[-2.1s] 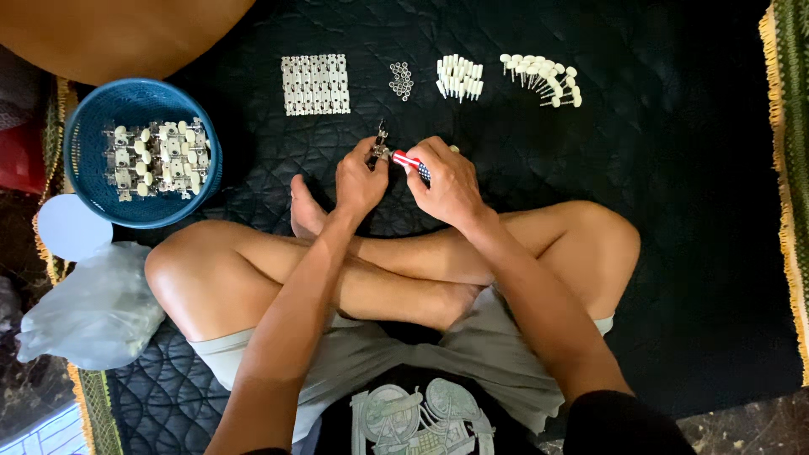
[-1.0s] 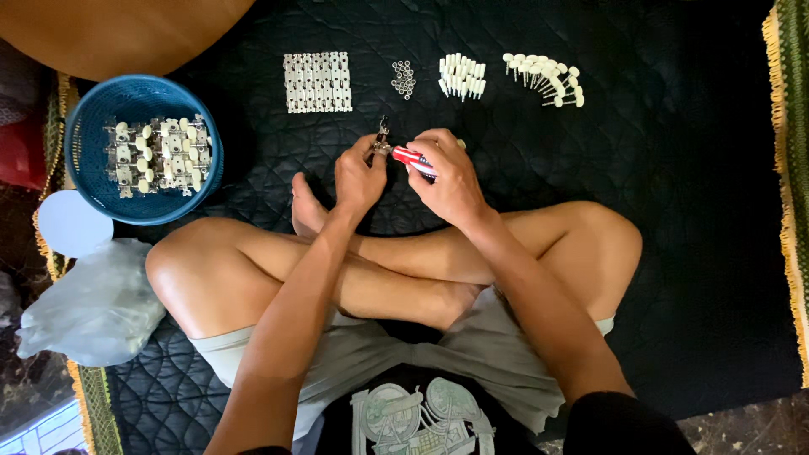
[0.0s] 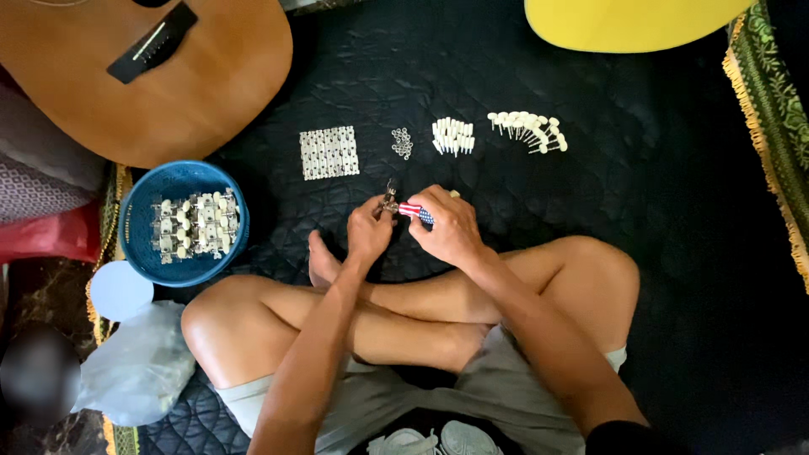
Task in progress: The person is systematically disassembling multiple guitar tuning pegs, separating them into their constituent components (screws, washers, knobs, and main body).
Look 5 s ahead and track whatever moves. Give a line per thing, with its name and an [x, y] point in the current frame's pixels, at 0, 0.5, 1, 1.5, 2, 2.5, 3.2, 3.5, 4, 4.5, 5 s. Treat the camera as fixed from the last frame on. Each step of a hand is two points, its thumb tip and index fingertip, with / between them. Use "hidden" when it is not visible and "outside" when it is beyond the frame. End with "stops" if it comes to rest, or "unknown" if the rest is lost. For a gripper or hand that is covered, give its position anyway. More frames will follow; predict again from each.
flag-patterned screwdriver: [415, 211] [434, 199] [424, 216] [430, 220] [437, 224] stops
metal tuning peg plate: [389, 200] [383, 199] [400, 205] [405, 213] [405, 209] [406, 205] [404, 203] [403, 210] [405, 211] [394, 201] [379, 191]
white tuner string post: hidden hidden hidden hidden [451, 171] [464, 140] hidden hidden hidden hidden hidden
small metal tuner gear: hidden hidden hidden hidden hidden hidden hidden hidden hidden [422, 167] [397, 152]
white tuning knob with shaft: hidden [392, 204] [411, 212] [414, 222] [412, 219] [415, 214] [413, 211] [413, 217] [415, 219] [404, 207] [390, 193]
left hand: [387, 208]/[393, 197] [383, 204]/[387, 194] [405, 209]/[411, 199] [409, 217]/[420, 210] [408, 212]/[417, 206] [410, 209]/[419, 202] [410, 210]/[417, 203] [411, 212]/[416, 204] [414, 215]/[419, 206] [400, 207]/[406, 199] [382, 196]/[384, 188]
right hand: [413, 216]/[409, 203] [435, 201]/[434, 193] [426, 227]/[425, 215] [411, 210]/[403, 211] [453, 169]/[455, 163] [466, 142]/[462, 136] [425, 174]/[416, 168] [414, 208]/[406, 208] [414, 210]/[415, 213] [422, 169]/[418, 167] [398, 158]/[397, 159]

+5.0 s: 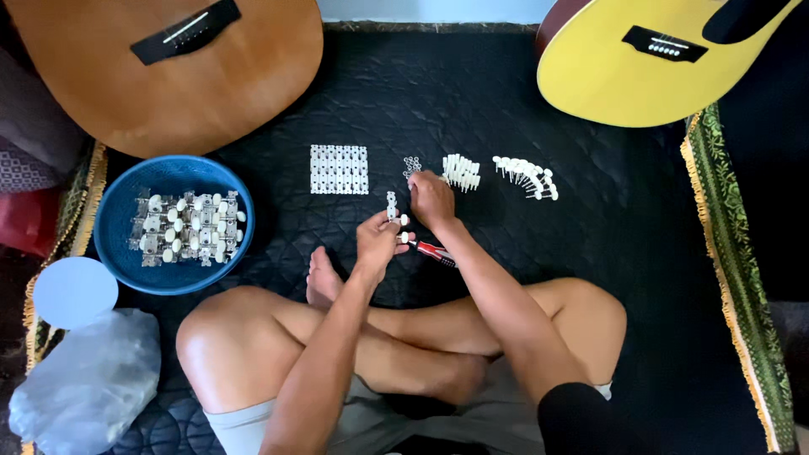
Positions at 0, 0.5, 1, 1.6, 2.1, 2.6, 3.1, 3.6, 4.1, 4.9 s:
metal tuning peg plate: [393, 216] [395, 215] [421, 226] [429, 230] [433, 236] [419, 218] [421, 217] [421, 218] [424, 216] [408, 216]
white tuning knob with shaft: [403, 220] [405, 219] [431, 232] [438, 235] [509, 205] [573, 178] [557, 192] [556, 191] hidden hidden
left hand: [397, 222]/[397, 214] [398, 222]/[399, 212] [425, 251]/[426, 225] [433, 256]/[438, 228] [435, 258]/[440, 235] [423, 242]/[425, 228] [425, 236]/[425, 224] [425, 237]/[426, 225] [427, 237]/[429, 227] [423, 243]/[421, 227]
right hand: [412, 187]/[410, 187] [420, 186]/[419, 184] [441, 249]/[437, 240] [442, 237]/[438, 229] [451, 237]/[444, 235] [584, 179]/[581, 176] [566, 194]/[560, 188] [565, 192]/[558, 187] [564, 181]/[557, 175] [440, 269]/[441, 255]

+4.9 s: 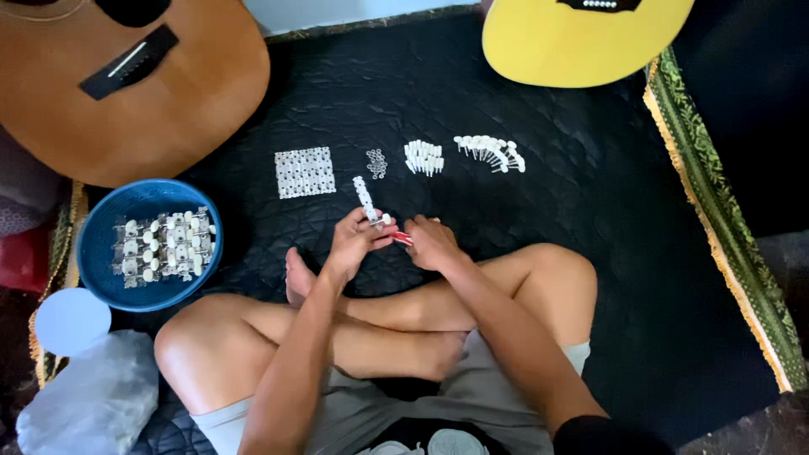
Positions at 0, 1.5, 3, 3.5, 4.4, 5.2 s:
flag-patterned screwdriver: [403, 238] [392, 228] [392, 237] [390, 242] [386, 234] [391, 226]
left hand: [385, 228]/[383, 212] [358, 213]/[367, 201] stops
right hand: [409, 250]/[409, 237] [391, 235]/[393, 225] [387, 237]/[389, 225] [390, 232]/[385, 234] [386, 238]/[395, 224] [388, 232]/[391, 216]

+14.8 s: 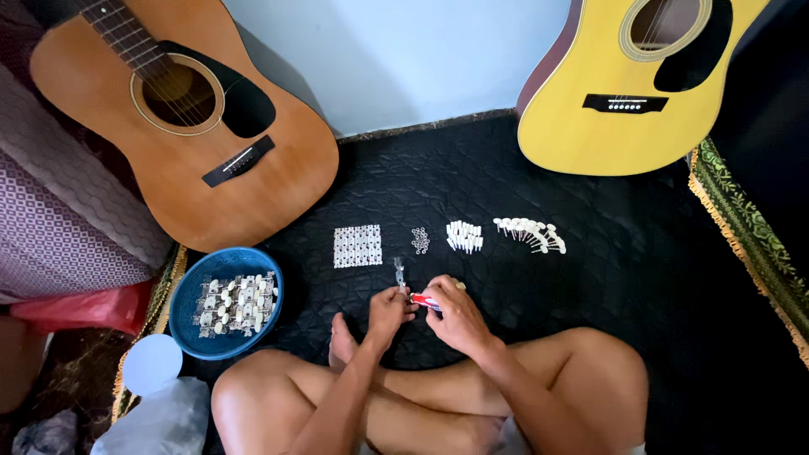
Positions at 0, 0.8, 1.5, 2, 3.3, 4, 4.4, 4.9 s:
flag-patterned screwdriver: [425, 301] [428, 299] [429, 298] [430, 297] [439, 339] stops
metal tuning peg plate: [401, 279] [401, 280] [399, 279] [399, 280] [400, 280] [417, 286] stops
left hand: [401, 289]/[410, 290] [401, 288]/[410, 289] [400, 288]/[409, 288] [398, 287]/[408, 287] [400, 289]/[409, 289] [416, 296]/[426, 296] stops
right hand: [429, 309]/[424, 297] [428, 303]/[424, 300] [428, 299]/[428, 298] [429, 298]/[429, 297] [446, 328]/[451, 328] [424, 309]/[421, 304] stops

